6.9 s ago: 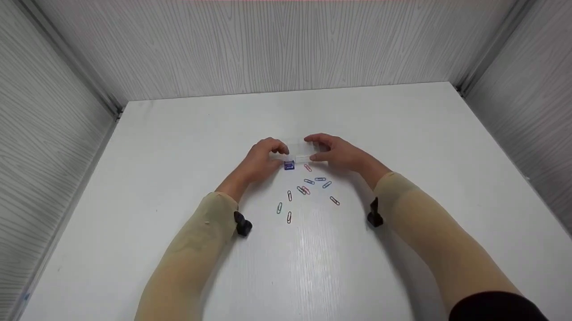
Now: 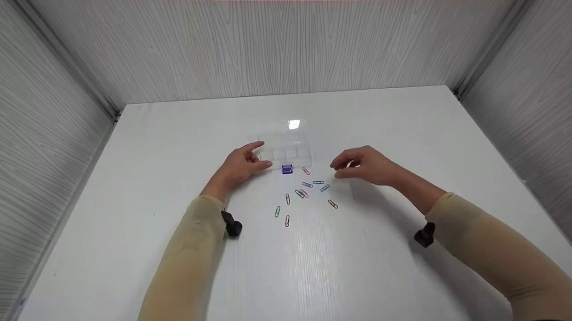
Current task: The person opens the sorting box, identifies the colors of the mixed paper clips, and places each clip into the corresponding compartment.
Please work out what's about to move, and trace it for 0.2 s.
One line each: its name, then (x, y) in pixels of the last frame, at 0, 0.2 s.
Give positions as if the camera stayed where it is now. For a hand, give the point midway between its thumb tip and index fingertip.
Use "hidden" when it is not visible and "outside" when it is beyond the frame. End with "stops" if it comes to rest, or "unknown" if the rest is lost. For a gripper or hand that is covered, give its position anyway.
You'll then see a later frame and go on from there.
right hand: (329, 169) (330, 190)

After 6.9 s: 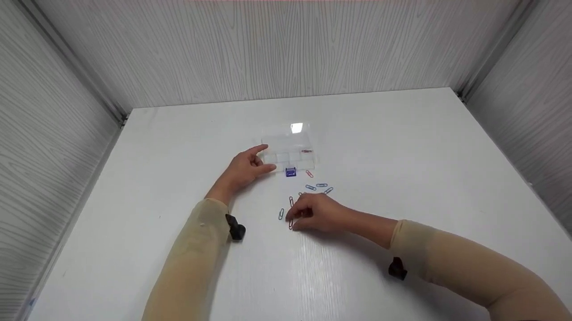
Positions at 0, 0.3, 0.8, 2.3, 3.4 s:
red paper clip: (290, 224) (290, 226) (290, 227) (291, 227) (301, 195)
right hand: (285, 220) (287, 221) (288, 222) (290, 224) (302, 191)

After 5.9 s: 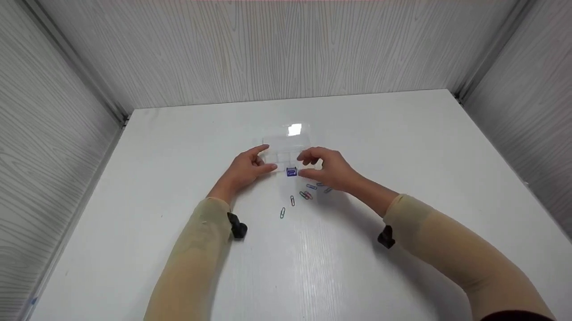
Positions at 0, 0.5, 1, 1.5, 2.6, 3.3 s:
right hand: (295, 163) (286, 189) (287, 194) stops

